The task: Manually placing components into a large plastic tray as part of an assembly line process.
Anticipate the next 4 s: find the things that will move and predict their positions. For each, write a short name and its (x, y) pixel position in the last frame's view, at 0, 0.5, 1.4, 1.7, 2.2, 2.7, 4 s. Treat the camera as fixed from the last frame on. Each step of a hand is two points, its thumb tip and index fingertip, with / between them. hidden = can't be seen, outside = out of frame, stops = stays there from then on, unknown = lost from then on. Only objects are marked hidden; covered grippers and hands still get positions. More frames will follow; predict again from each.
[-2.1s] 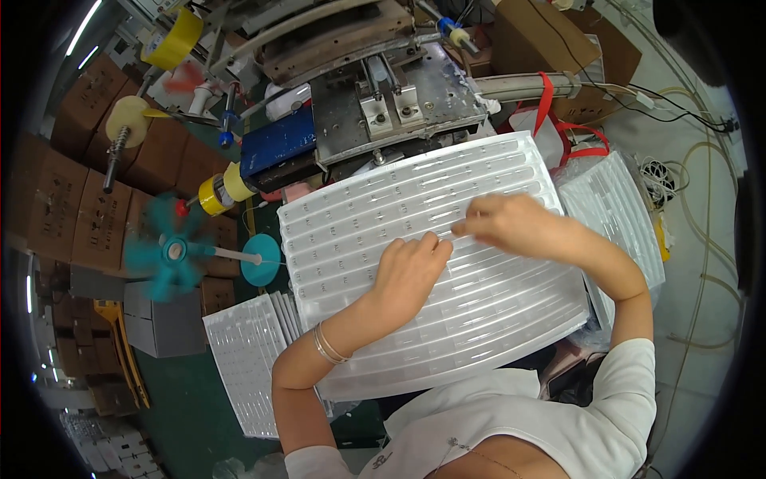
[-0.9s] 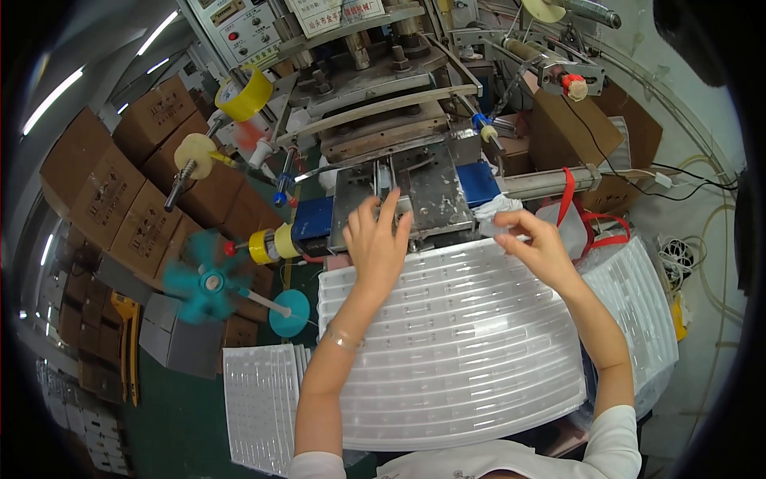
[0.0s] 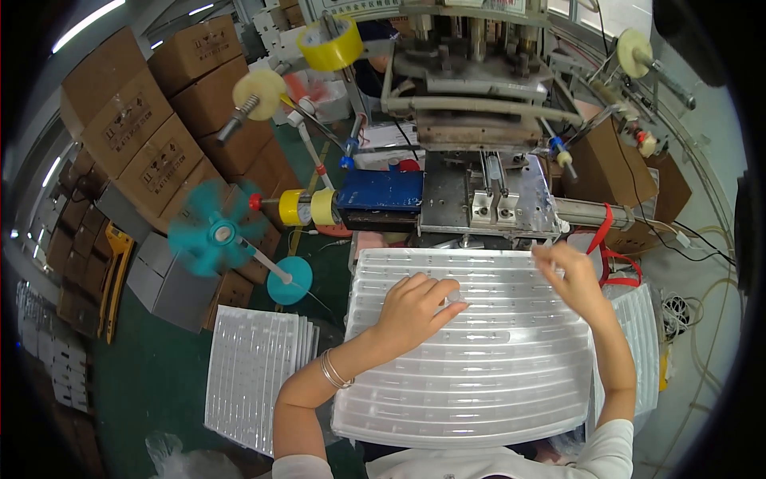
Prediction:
small clear plastic tube: (454, 296) (433, 361) hidden hidden hidden hidden hidden
small clear plastic tube: (494, 171) (485, 169) (467, 166) (473, 222) (508, 320) hidden hidden
small clear plastic tube: hidden (519, 312) (540, 216) (487, 170) (490, 169) (490, 169) (462, 267)
small clear plastic tube: hidden hidden hidden hidden hidden (551, 333) (504, 170)
left hand: (460, 307)/(455, 290) (441, 369)/(435, 353) (483, 199)/(474, 172) (473, 236)/(475, 214) (501, 331)/(503, 314) (523, 331)/(523, 322) (479, 278)/(481, 260)
right hand: (541, 268)/(537, 254) (546, 328)/(537, 324) (547, 224)/(543, 208) (493, 181)/(495, 170) (567, 234)/(570, 221) (561, 333)/(551, 328) (491, 180)/(495, 168)

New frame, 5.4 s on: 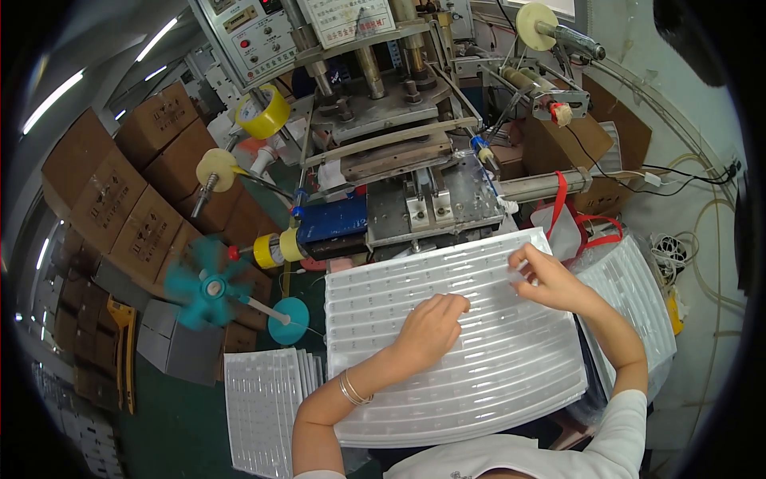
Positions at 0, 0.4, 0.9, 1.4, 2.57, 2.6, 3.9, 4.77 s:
small clear plastic tube: (425, 181) (425, 181) (414, 191) (403, 201) (456, 334) (466, 333) hidden hidden
small clear plastic tube: (517, 278) (462, 261) (467, 229) (420, 179) (432, 183) (432, 183) hidden hidden
small clear plastic tube: hidden hidden hidden hidden (518, 287) (532, 273) (434, 312) (422, 315)
left hand: (452, 320)/(462, 310) (405, 326)/(416, 315) (400, 273)/(404, 255) (410, 216)/(405, 199) (464, 339)/(463, 317) (473, 336)/(473, 315) (316, 384)/(314, 376) (336, 387)/(335, 380)
right hand: (516, 285)/(515, 273) (461, 272)/(457, 261) (477, 238)/(471, 223) (427, 189)/(425, 177) (519, 293)/(518, 277) (531, 286)/(532, 271) (440, 317)/(435, 312) (427, 321)/(421, 316)

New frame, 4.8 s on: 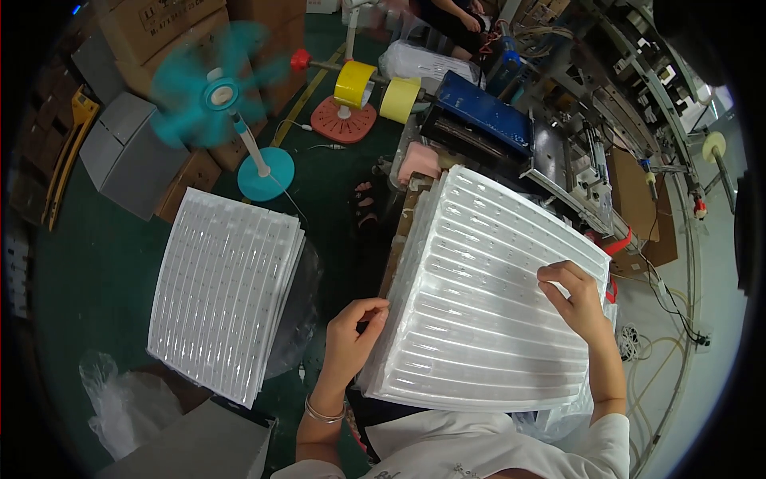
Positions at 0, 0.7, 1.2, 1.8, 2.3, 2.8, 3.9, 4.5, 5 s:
small clear plastic tube: (541, 279) (526, 274) (524, 274) (531, 277) (525, 279) (523, 278) (528, 275) (527, 277) (546, 285)
left hand: (384, 313)/(383, 303) (392, 312)/(392, 301) (394, 312)/(394, 301) (398, 310)/(398, 298) (372, 293)/(370, 289) (378, 311)/(369, 317) (355, 333)/(347, 334) (366, 323)/(365, 322) (349, 328)/(348, 322)
right hand: (542, 287)/(542, 280) (529, 286)/(531, 275) (527, 285)/(528, 276) (533, 288)/(534, 279) (527, 290)/(528, 281) (525, 288)/(527, 280) (528, 287)/(529, 279) (527, 289)/(528, 281) (542, 294)/(543, 285)

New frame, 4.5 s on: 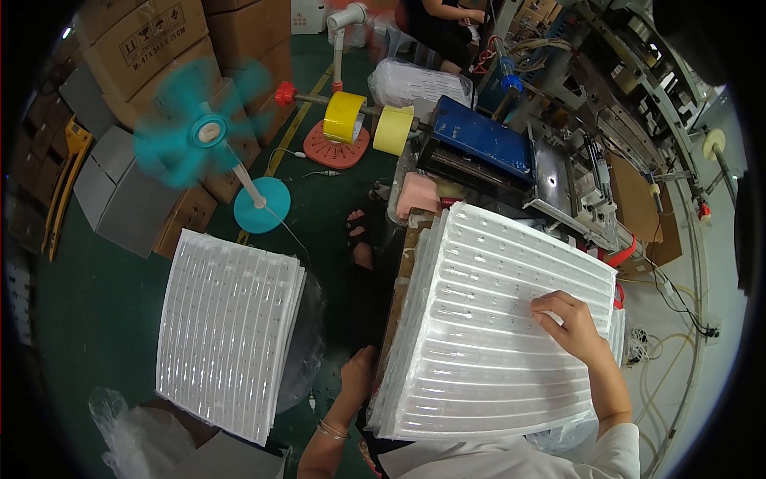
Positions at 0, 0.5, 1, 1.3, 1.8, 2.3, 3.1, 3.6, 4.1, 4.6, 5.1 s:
small clear plastic tube: hidden hidden (605, 175) (605, 175) (605, 175) (605, 175) (508, 241) (418, 294) (470, 326) hidden hidden
small clear plastic tube: (535, 310) (555, 318) (577, 338) (579, 342) (580, 348) (640, 287) (624, 179) (636, 205) (631, 188) (625, 170) (616, 268)
small clear plastic tube: hidden hidden hidden hidden hidden hidden hidden (458, 338) (572, 314) (622, 246) (598, 170)
left hand: (373, 357)/(372, 356) (356, 364)/(355, 357) (437, 336)/(438, 324) (442, 339)/(440, 330) (418, 351)/(424, 335) (579, 275)/(588, 243) (512, 254)/(507, 232) (400, 269)/(424, 267) (453, 328)/(468, 314) (590, 208)/(588, 176) (559, 280)/(571, 258)
right hand: (535, 319)/(535, 311) (551, 324)/(551, 314) (564, 342)/(565, 333) (564, 346)/(567, 337) (554, 349)/(558, 336) (613, 287)/(620, 274) (608, 194)/(622, 173) (471, 338)/(457, 329) (553, 325)/(556, 306) (607, 256)/(612, 239) (589, 182)/(596, 170)

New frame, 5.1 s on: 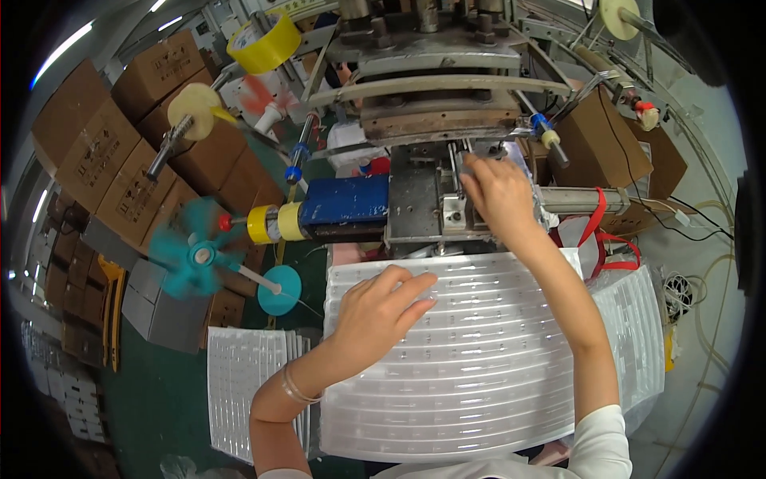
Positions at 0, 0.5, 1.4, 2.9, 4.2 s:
small clear plastic tube: (427, 291) (329, 363) hidden hidden hidden
small clear plastic tube: (464, 163) (450, 178) hidden (327, 357) hidden
small clear plastic tube: hidden hidden (512, 318) (470, 203) (448, 164)
small clear plastic tube: hidden hidden hidden (404, 359) (494, 186)
left hand: (422, 307)/(428, 282) (342, 364)/(337, 353) (374, 373)/(382, 356) (348, 353)/(351, 335) (461, 194)/(452, 177)
right hand: (466, 179)/(470, 162) (435, 326)/(420, 310) (514, 313)/(515, 300) (443, 365)/(421, 360) (488, 194)/(494, 175)

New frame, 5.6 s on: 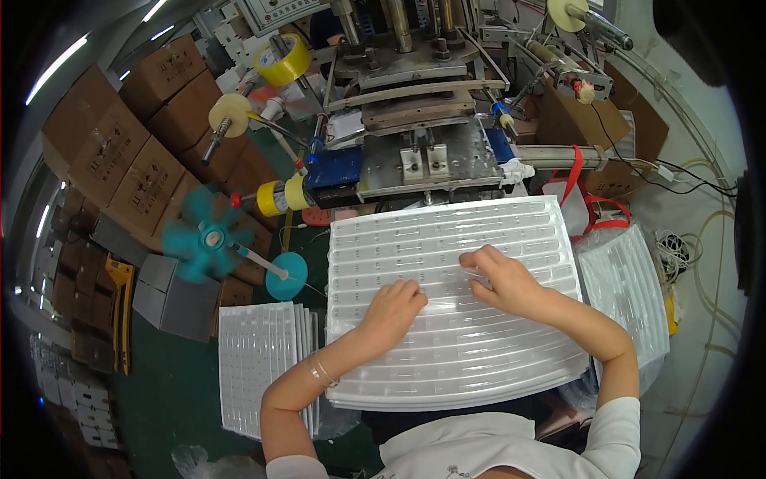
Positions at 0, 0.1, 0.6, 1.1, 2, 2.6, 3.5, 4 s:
small clear plastic tube: hidden hidden (412, 125) (401, 250) (349, 270) hidden hidden hidden
small clear plastic tube: (472, 275) (478, 257) (486, 154) (446, 125) (454, 135) (438, 159) (410, 199) (446, 291)
small clear plastic tube: hidden hidden hidden hidden (444, 307) (476, 206) (444, 126) (446, 130)
left hand: (411, 310)/(421, 301) (410, 316)/(423, 303) (429, 143)/(421, 128) (406, 265)/(408, 241) (328, 254)/(358, 254) (404, 264)/(414, 250) (413, 212)/(412, 186) (431, 314)/(439, 306)
right hand: (475, 285)/(468, 266) (481, 270)/(476, 255) (483, 164)/(484, 146) (448, 143)/(448, 123) (476, 314)/(468, 308) (485, 219)/(478, 200) (451, 139)/(454, 118) (490, 290)/(478, 273)

